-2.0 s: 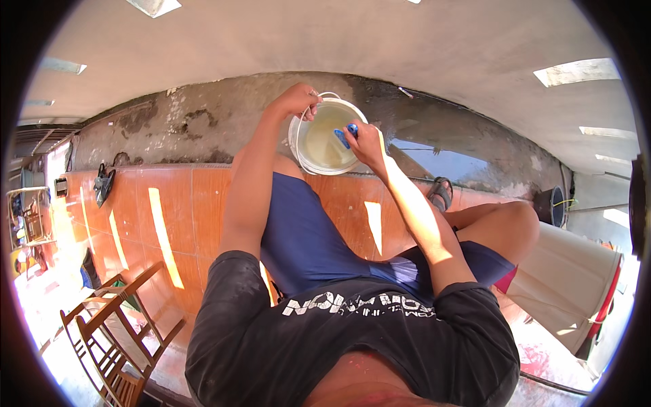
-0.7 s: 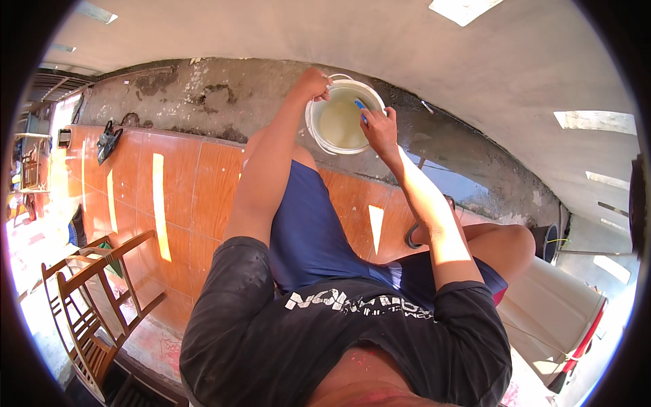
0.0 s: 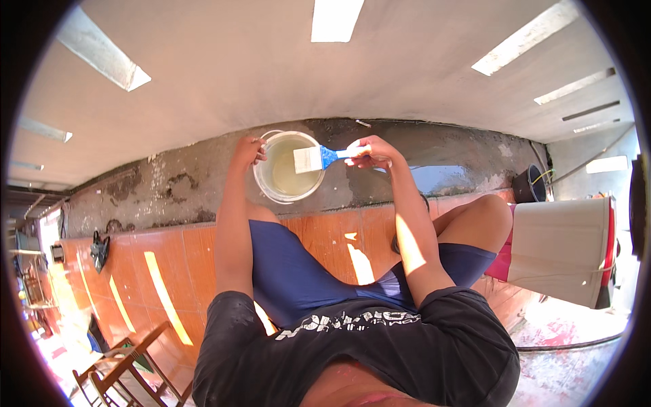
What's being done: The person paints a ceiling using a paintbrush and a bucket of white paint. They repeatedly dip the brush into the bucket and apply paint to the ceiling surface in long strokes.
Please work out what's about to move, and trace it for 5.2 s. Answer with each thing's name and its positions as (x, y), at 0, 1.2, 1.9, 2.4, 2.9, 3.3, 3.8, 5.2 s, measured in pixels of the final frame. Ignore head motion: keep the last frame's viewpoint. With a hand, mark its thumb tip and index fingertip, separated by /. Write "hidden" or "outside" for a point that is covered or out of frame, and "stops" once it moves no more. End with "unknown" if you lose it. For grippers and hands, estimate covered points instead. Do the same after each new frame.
blue-handled paintbrush: (325, 157) (452, 61) (473, 56) (422, 104) (492, 66) (423, 112) (474, 51) (386, 85)
right hand: (353, 152)/(349, 150) (448, 87)/(442, 84) (477, 79)/(473, 77) (423, 119)/(421, 118) (492, 84)/(488, 86) (424, 121)/(421, 126) (475, 77)/(470, 76) (382, 102)/(379, 106)

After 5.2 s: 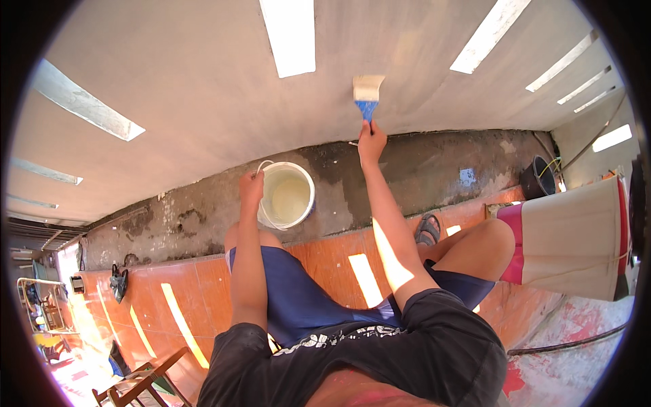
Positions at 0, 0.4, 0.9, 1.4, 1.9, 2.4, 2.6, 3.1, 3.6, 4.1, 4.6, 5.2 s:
blue-handled paintbrush: (367, 104) (357, 123) (361, 42) (338, 96) (347, 52) (371, 48) outside (374, 129) outside (404, 126) outside (399, 87)
left hand: (261, 171)/(262, 174) (263, 170)/(264, 173) (264, 169)/(265, 174) (265, 168)/(266, 175) (267, 167)/(269, 173) (268, 167)/(270, 174) (268, 167)/(269, 174) (270, 165)/(272, 172) (276, 163)/(277, 170) stops
right hand: (365, 122)/(363, 126) (362, 133)/(359, 134) (363, 77)/(362, 66) (346, 110)/(345, 106) (346, 80)/(348, 66) (389, 63)/(384, 60) outside (380, 136)/(379, 133) (505, 9)/(498, 1) (412, 130)/(409, 129) outside (409, 97)/(406, 95)

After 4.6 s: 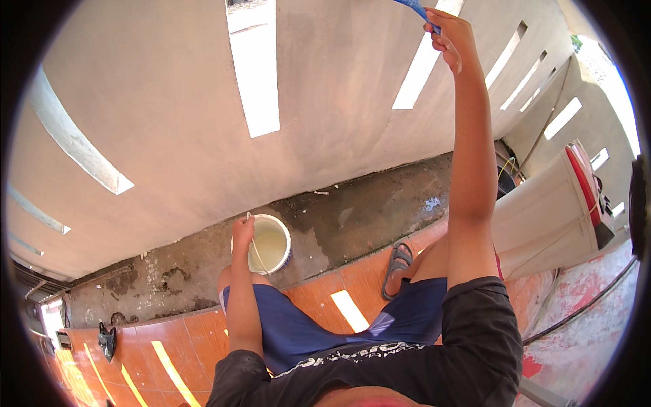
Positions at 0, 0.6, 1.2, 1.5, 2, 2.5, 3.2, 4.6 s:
blue-handled paintbrush: (411, 4) (351, 133) (360, 30) (323, 149) outside (304, 130) (311, 143) (335, 73)
right hand: (428, 21)/(421, 17) (360, 140)/(358, 139) (368, 55)/(367, 45) (329, 156)/(328, 149) outside (317, 145)/(316, 132) (318, 142)/(315, 138) (353, 77)/(350, 71)

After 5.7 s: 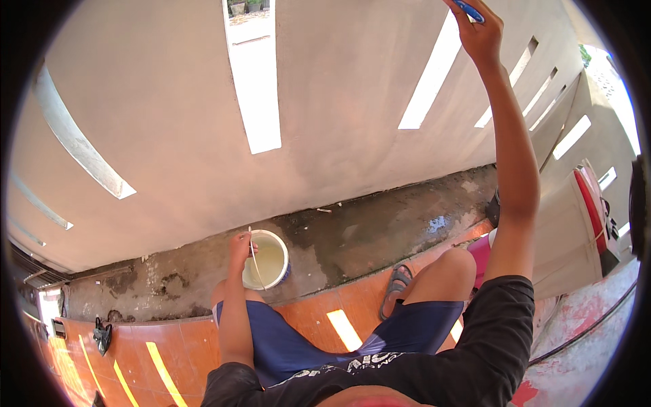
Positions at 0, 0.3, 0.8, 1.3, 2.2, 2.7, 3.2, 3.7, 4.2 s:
blue-handled paintbrush: (466, 8) (398, 71) (403, 33) (315, 160) (320, 207) (285, 203) (282, 213) (296, 179) (297, 182)
right hand: (447, 5)/outside (413, 100)/(409, 93) (422, 59)/(421, 54) (323, 185)/(315, 180) (329, 221)/(329, 220) (289, 223)/(287, 215) (278, 219)/(277, 218) (293, 198)/(292, 195) (298, 199)/(296, 198)

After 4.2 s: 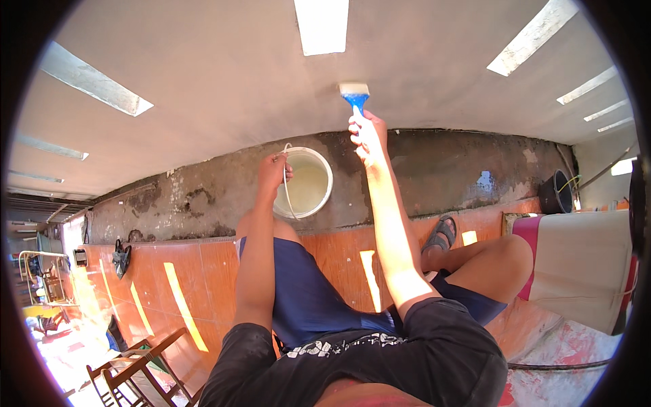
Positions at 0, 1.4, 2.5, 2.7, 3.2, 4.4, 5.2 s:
blue-handled paintbrush: (356, 99) (342, 131) (359, 136) (362, 125) (373, 150) (406, 42) (426, 37)
right hand: (355, 119)/(352, 117) (341, 145)/(340, 143) (356, 147)/(354, 147) (361, 139)/(359, 140) (370, 155)/(368, 157) (411, 73)/(403, 66) (435, 67)/(428, 62)

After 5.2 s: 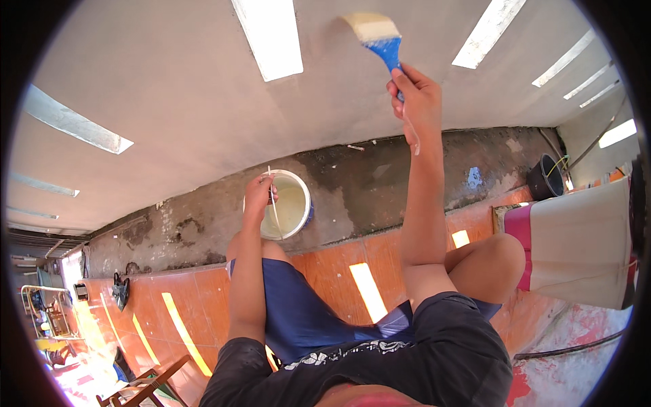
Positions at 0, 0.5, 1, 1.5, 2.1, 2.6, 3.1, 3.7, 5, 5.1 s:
blue-handled paintbrush: (382, 45) (366, 144) (412, 28) (377, 132) (389, 119) (428, 83) (400, 132) (448, 67) (387, 161) (387, 165)
left hand: (271, 175)/(274, 179) (268, 176)/(271, 181) (268, 178)/(271, 181) (270, 177)/(274, 184) (270, 176)/(273, 178) (270, 175)/(273, 180) (263, 179)/(267, 179) (260, 181)/(264, 180) (270, 189)/(271, 187) (275, 191)/(277, 188)
right hand: (395, 74)/(388, 70) (367, 154)/(363, 153) (413, 61)/(404, 53) (377, 140)/(375, 138) (388, 136)/(385, 132) (436, 103)/(433, 99) (400, 145)/(399, 141) (450, 91)/(447, 82) (379, 168)/(376, 167) (379, 171)/(377, 169)

